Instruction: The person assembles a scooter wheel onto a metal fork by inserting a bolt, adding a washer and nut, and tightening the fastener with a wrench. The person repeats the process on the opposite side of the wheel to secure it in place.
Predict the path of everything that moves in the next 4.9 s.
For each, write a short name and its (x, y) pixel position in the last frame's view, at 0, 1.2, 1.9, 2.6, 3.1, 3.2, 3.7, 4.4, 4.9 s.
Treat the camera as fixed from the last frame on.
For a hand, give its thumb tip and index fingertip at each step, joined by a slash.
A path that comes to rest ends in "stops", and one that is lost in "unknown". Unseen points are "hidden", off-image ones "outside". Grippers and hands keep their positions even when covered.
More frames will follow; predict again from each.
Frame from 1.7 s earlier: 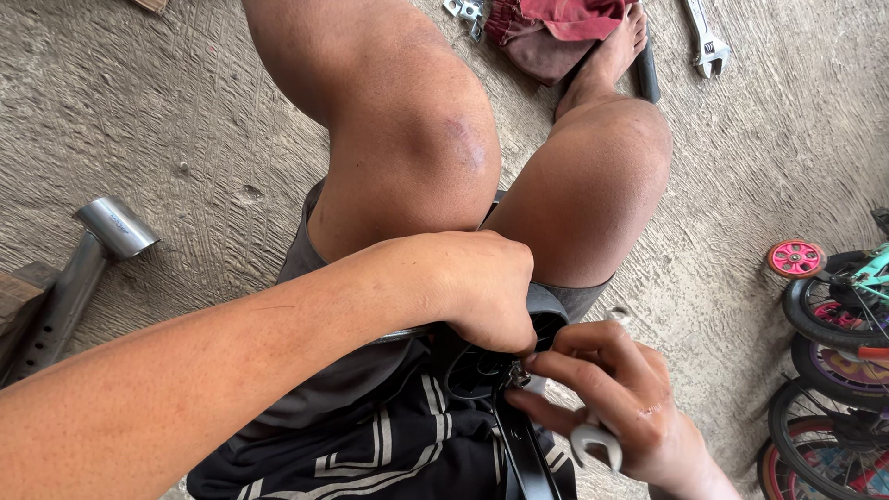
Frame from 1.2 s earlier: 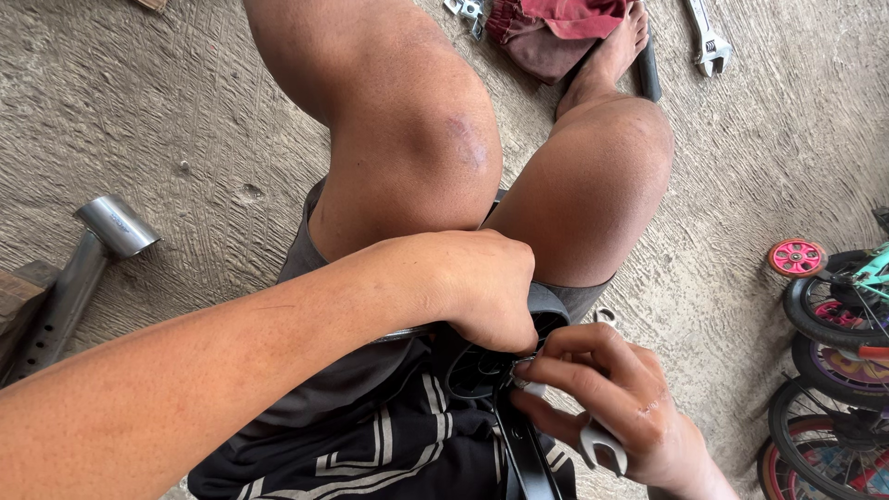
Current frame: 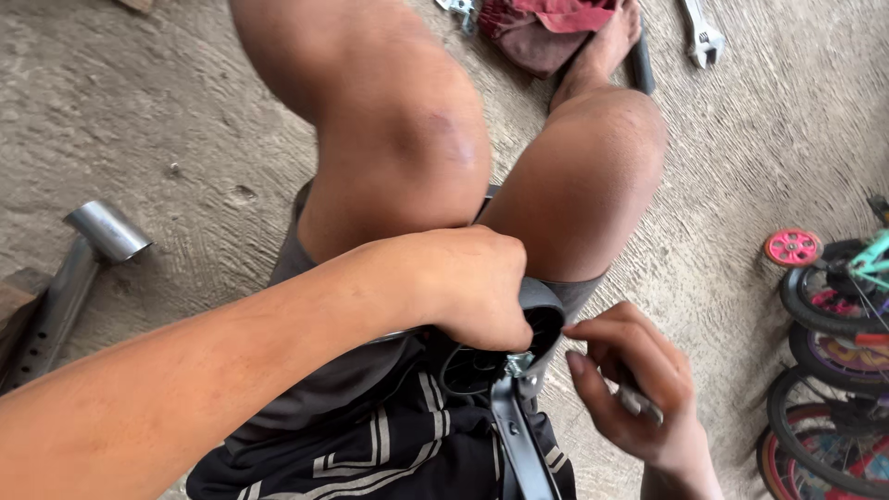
silver combination wrench: (632, 394) (613, 364) (617, 361) (615, 357) (620, 347) (620, 347) (611, 355) (614, 363) (599, 372)
left hand: (510, 339)/(475, 316) (501, 352)/(444, 320) (496, 343)/(451, 314) (501, 340)/(465, 316) (487, 335)/(467, 316) (486, 335)/(469, 315) (497, 337)/(475, 316) (500, 342)/(481, 314) (502, 343)/(481, 322)
right hand: (569, 352)/(568, 328) (509, 393)/(524, 354) (489, 398)/(505, 360) (496, 381)/(510, 352) (494, 389)/(502, 356) (497, 388)/(502, 356) (508, 389)/(508, 358) (510, 390)/(521, 362) (501, 393)/(517, 364)

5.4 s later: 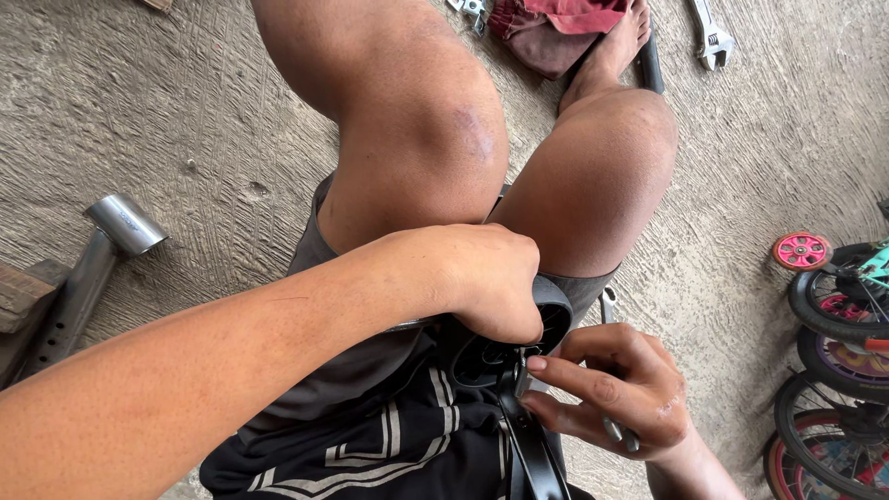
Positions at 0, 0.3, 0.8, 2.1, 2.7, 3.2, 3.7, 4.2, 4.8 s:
black plastic wheel: (511, 342) (508, 340) (507, 341) (440, 337) (449, 338) (445, 338) (442, 338) (440, 340) (448, 339)
black metal fork bracket: (528, 440) (523, 439) (522, 439) (466, 429) (477, 443) (476, 453) (486, 454) (485, 455) (484, 443)
silver combination wrench: (614, 372) (617, 372) (619, 374) (595, 305) (561, 394) (537, 399) (524, 384) (542, 374) (535, 372)
left hand: (511, 330)/(485, 314) (511, 333)/(482, 313) (513, 334)/(481, 312) (453, 332)/(414, 330) (461, 334)/(428, 326) (458, 336)/(426, 329) (452, 334)/(427, 326) (452, 337)/(426, 325) (459, 339)/(430, 326)
right hand: (520, 387)/(537, 359) (530, 386)/(548, 355) (536, 389)/(558, 354) (593, 255)/(592, 254) (502, 428)/(470, 381) (481, 424)/(465, 396) (478, 417)/(469, 399) (481, 418)/(485, 400) (484, 372)/(482, 353)

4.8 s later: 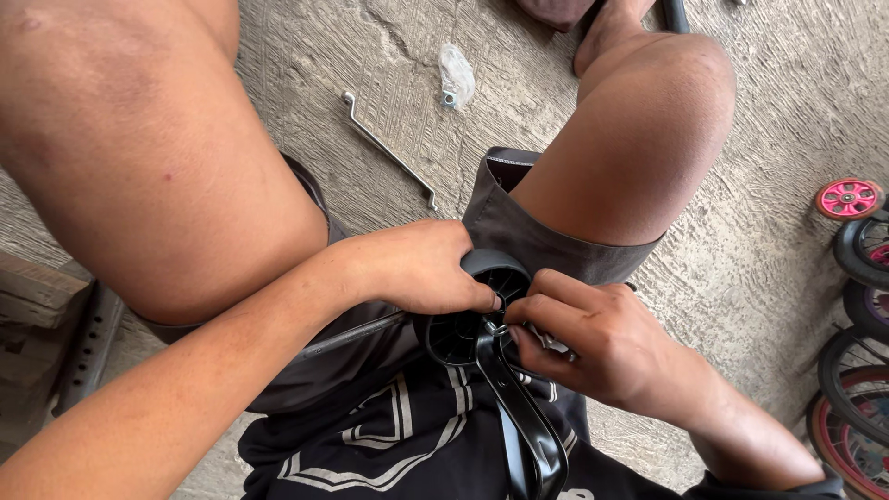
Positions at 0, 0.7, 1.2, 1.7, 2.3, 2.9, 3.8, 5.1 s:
black plastic wheel: (475, 310) (434, 316) (423, 318) (474, 315) (495, 310) stops
black metal fork bracket: (520, 411) (456, 411) (434, 402) (504, 409) (539, 409) (540, 413) stops
silver combination wrench: (569, 337) (640, 313) (629, 329) (612, 358) (598, 325) (597, 314) (594, 314) (603, 304)
dull steel wrench: (354, 336) hidden hidden hidden (374, 340) stops
left hand: (487, 309)/(456, 297) (446, 309)/(401, 310) (437, 313)/(406, 321) (487, 309)/(457, 308) (501, 307)/(464, 287) stops
right hand: (516, 340)/(512, 321) (650, 254)/(646, 251) (550, 279)/(563, 276) (550, 374)/(559, 349) (512, 357)/(508, 331) (509, 358)/(509, 331) (512, 352)/(509, 331) (507, 362)/(508, 333)

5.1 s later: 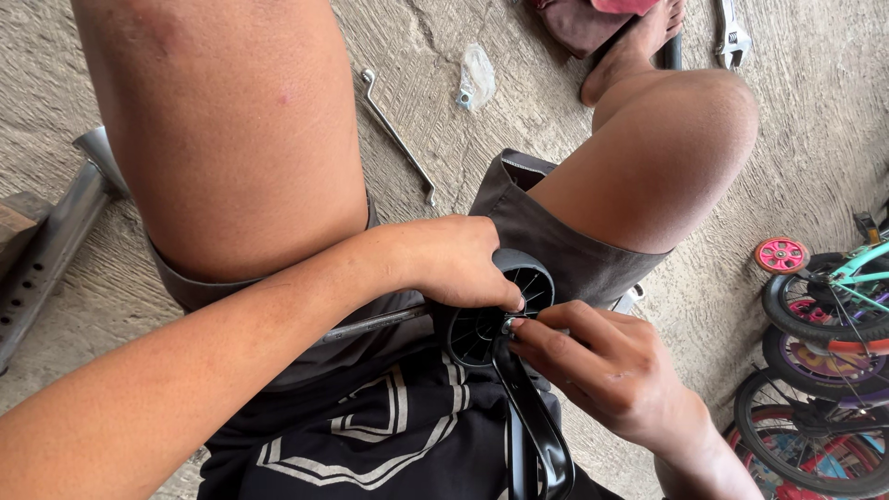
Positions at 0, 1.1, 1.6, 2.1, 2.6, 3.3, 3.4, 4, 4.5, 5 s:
black plastic wheel: (499, 311) (502, 310) (500, 312) (498, 312) (498, 311) (506, 310) (498, 308) (485, 322) (502, 322) (546, 310)
black metal fork bracket: (532, 414) (535, 415) (534, 415) (531, 415) (531, 414) (534, 409) (526, 405) (505, 421) (520, 425) (549, 423)
silver combination wrench: (618, 308) (621, 309) (624, 306) (624, 309) (622, 312) (628, 372) (583, 378) (604, 333) (592, 316) (592, 349)
small silver nut: (510, 328) (514, 328) (512, 329) (509, 328) (510, 327) (519, 328) (510, 325) (493, 337) (513, 344) (553, 351)
dull steel wrench: (375, 324) (373, 324) (374, 324) (373, 323) (373, 323) (366, 327) (358, 328) (351, 331) (369, 335) hidden
left hand: (512, 310)/(466, 286) (513, 309)/(466, 281) (512, 311)/(464, 286) (508, 310)/(463, 282) (507, 310)/(467, 280) (521, 304)/(511, 287) (513, 302)/(492, 294) (503, 316)/(473, 313) (516, 318)/(483, 313) (560, 320)/(518, 316)
right hand: (516, 355)/(524, 326) (527, 355)/(524, 317) (511, 348)/(524, 324) (503, 340)/(522, 325) (514, 349)/(518, 320) (683, 294)/(661, 290) (624, 316)/(595, 310) (608, 353)/(619, 326) (593, 337)/(599, 302) (610, 370)/(603, 357)

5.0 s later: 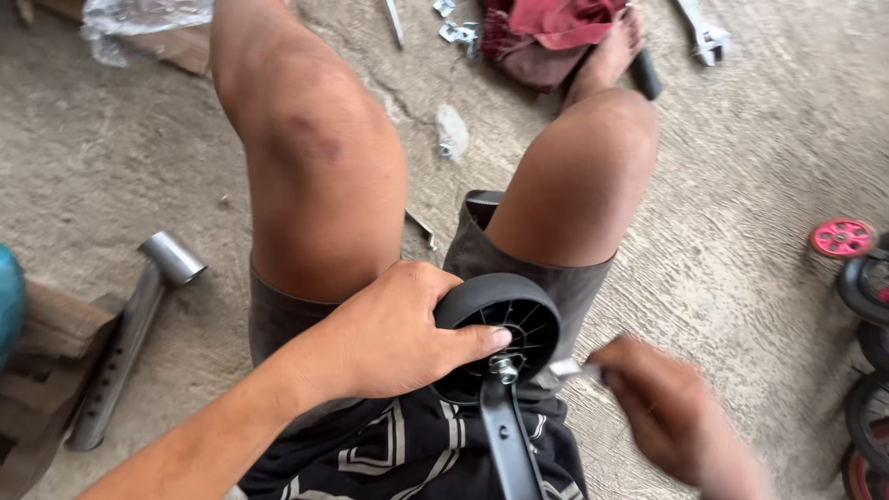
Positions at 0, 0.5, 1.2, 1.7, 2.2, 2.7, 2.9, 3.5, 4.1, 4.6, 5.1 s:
black plastic wheel: (496, 335) (520, 318) (510, 318) (513, 317) (510, 311) (510, 315) (507, 312) (512, 315) (511, 312) (510, 313) (505, 307)
black metal fork bracket: (508, 440) (520, 419) (517, 407) (520, 412) (519, 402) (519, 407) (516, 401) (519, 406) (518, 396) (516, 403) (512, 395)
silver combination wrench: (590, 368) (641, 323) (549, 399) (634, 334) (556, 397) (630, 315) (613, 340) (632, 329) (551, 384) (626, 329) (559, 374)
small silver nut: (507, 372) (530, 358) (532, 384) (527, 361) (535, 383) (526, 354) (526, 368) (528, 362) (530, 379) (528, 361) (523, 374)
left hand: (503, 342)/(478, 343) (521, 331)/(497, 328) (520, 328)/(507, 329) (523, 329)/(507, 332) (517, 322)/(500, 332) (515, 331)/(505, 335) (518, 324)/(500, 333) (518, 329)/(503, 333) (518, 324)/(502, 327) (518, 329)/(500, 332) (514, 321)/(498, 322)
right hand: (612, 388)/(601, 375) (599, 361)/(616, 323) (534, 398)/(535, 399) (596, 375)/(584, 345) (545, 390)/(540, 380) (575, 362)/(569, 335) (569, 380)/(579, 360) (568, 368)/(595, 353) (528, 374)/(533, 378) (560, 373)/(593, 358) (532, 378)/(542, 368)

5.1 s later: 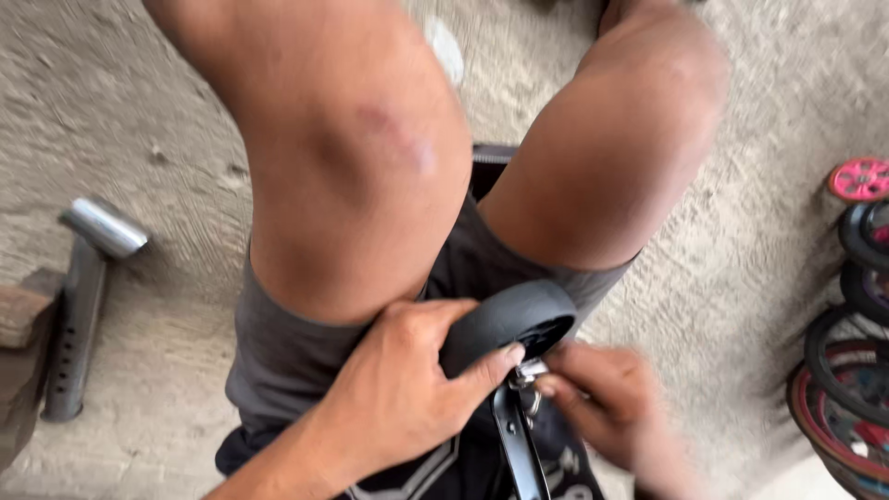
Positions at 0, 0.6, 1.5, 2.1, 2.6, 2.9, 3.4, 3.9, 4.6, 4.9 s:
silver combination wrench: (563, 378) (656, 348) (546, 390) (699, 326) (548, 389) (625, 376) (682, 340) (553, 386) (677, 335) (555, 386)
right hand: (532, 382)/(543, 368) (569, 387)/(605, 369) (528, 388)/(523, 389) (599, 396)/(587, 370) (531, 381)/(525, 380) (594, 387)/(605, 373) (588, 394)/(571, 369) (534, 373)/(531, 374) (570, 394)/(588, 375) (537, 371)/(538, 362)

